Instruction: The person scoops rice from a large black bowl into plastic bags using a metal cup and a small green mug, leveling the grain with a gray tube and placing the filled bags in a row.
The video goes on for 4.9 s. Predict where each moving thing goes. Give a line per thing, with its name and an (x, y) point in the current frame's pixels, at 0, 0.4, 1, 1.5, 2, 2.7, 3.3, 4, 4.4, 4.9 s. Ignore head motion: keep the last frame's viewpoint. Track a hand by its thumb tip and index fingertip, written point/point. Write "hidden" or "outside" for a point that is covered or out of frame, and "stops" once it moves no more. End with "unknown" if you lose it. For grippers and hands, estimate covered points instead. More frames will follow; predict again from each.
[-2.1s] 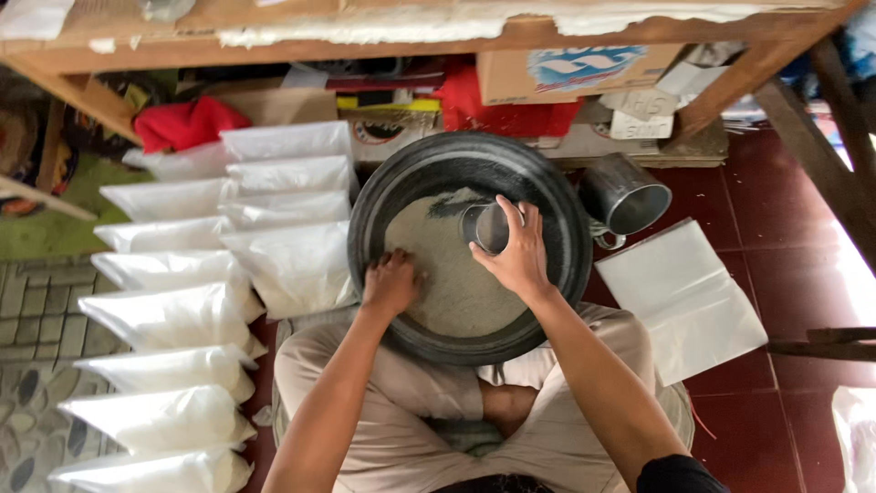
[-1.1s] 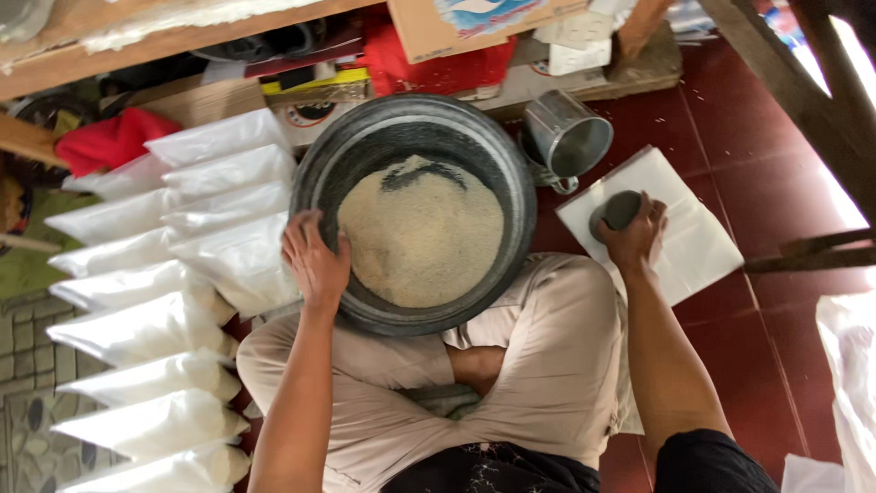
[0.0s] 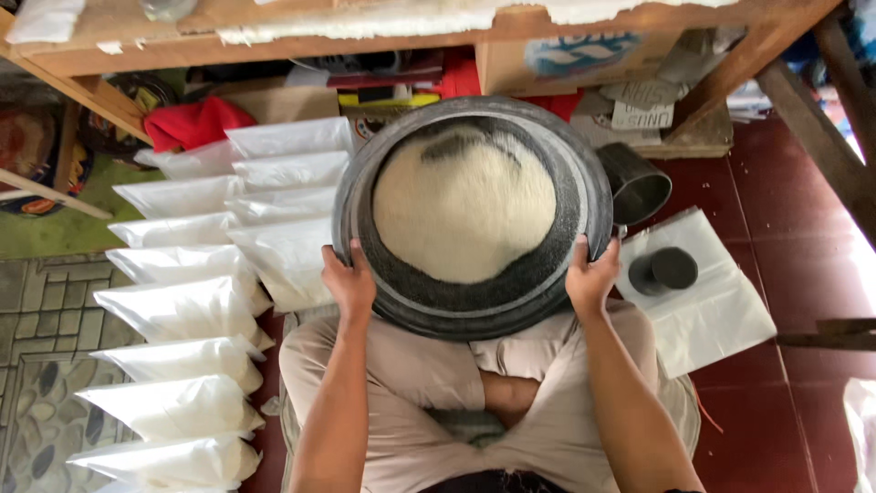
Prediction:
large black bowl: (472, 216) (470, 202) (465, 211) (467, 221) (466, 200) stops
small narrow metal cup: (664, 271) (664, 271) (664, 271) (664, 271) (664, 271) (664, 271) (664, 271) (656, 269) (665, 245) (442, 235)
left hand: (351, 237)/(347, 252) (349, 224)/(347, 239) (351, 228)/(330, 227) (354, 227)/(335, 224) (354, 210)/(350, 220) (358, 236)/(350, 242) (362, 247)/(356, 247) (341, 240)/(326, 235) (380, 244)/(356, 222) (460, 261)/(412, 192)
right hand: (577, 233)/(607, 225) (581, 225)/(607, 217) (573, 221)/(590, 209) (573, 225)/(589, 218) (574, 211)/(593, 201) (573, 237)/(589, 238) (564, 246)/(582, 239) (643, 274)/(684, 255) (665, 243)/(714, 216) (476, 217)/(452, 233)

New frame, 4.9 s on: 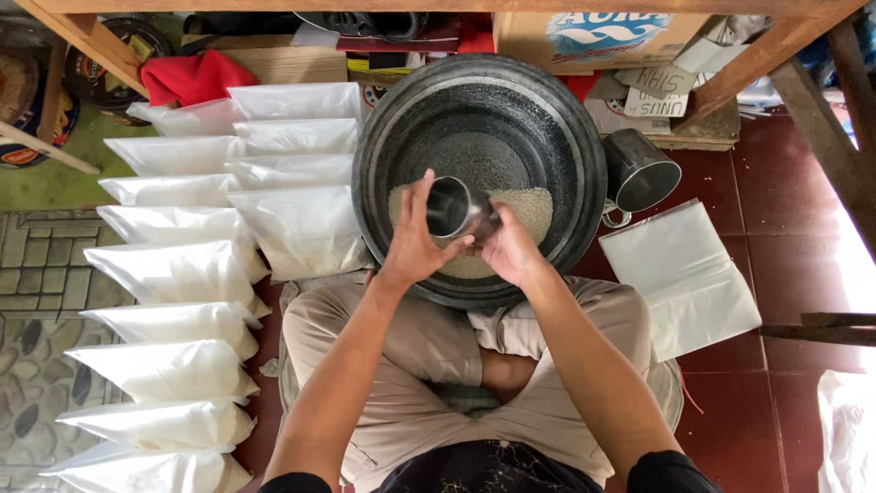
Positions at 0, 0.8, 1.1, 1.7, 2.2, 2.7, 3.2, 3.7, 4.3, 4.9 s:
small narrow metal cup: (458, 212) (418, 228) (421, 230) (423, 231) (423, 231) (422, 232) (418, 216) (421, 209) (422, 212) (421, 216)
wide metal cup: (641, 171) (642, 163) (647, 141) (468, 130) stops
green and white patterned mug: (616, 205) (616, 205) (616, 205) (616, 205) (616, 205) (636, 184) (554, 197) (519, 184) (504, 199) (477, 230)
left hand: (475, 239)/(432, 166) (431, 250)/(408, 201) (436, 249)/(413, 200) (435, 250)/(415, 201) (437, 251)/(413, 203) (440, 246)/(412, 201) (436, 235)/(406, 190) (436, 226)/(408, 181) (439, 227)/(406, 186) (440, 230)/(407, 189)
right hand: (493, 196)/(466, 211) (612, 184)/(689, 162) (615, 171)/(705, 113) (463, 167)/(472, 117) (630, 182)/(654, 187) (642, 184)/(626, 207) (553, 209)/(576, 220) (509, 211)/(519, 197) (485, 234)/(505, 180) (464, 263)/(481, 208)

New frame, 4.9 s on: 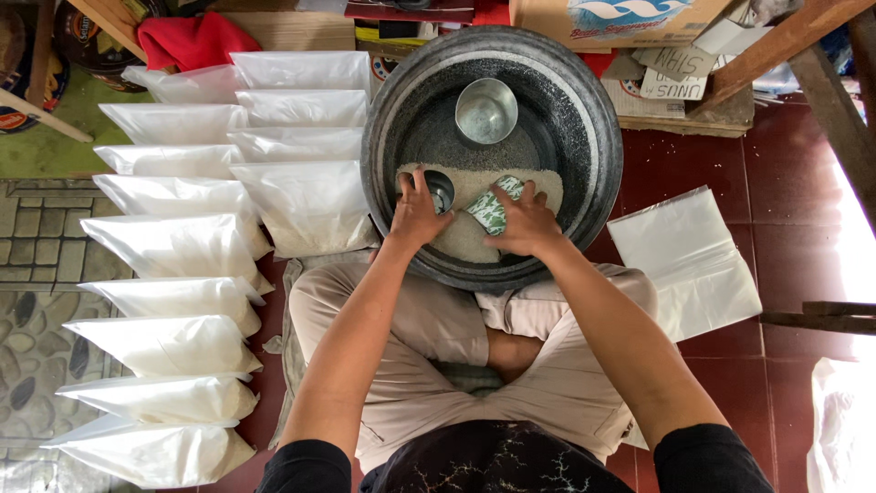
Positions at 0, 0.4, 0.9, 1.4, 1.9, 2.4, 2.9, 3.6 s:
small narrow metal cup: (433, 193) (423, 188) (448, 202) (455, 203) (454, 205) (451, 208) (452, 200) (435, 194)
green and white patterned mug: (497, 207) (490, 218) (524, 162) (495, 162) (485, 158) (477, 153) (555, 155) (498, 209)
left hand: (451, 208)/(419, 165) (436, 206)/(407, 160) (457, 225)/(442, 172) (474, 225)/(440, 171) (469, 232)/(435, 172) (462, 234)/(435, 172) (461, 229)/(447, 171) (442, 221)/(429, 163)
right hand: (477, 241)/(496, 186) (494, 215)/(517, 188) (532, 182)/(564, 124) (492, 196)/(525, 131) (482, 205)/(501, 142) (481, 204)/(486, 146) (531, 205)/(583, 137) (497, 249)/(501, 188)

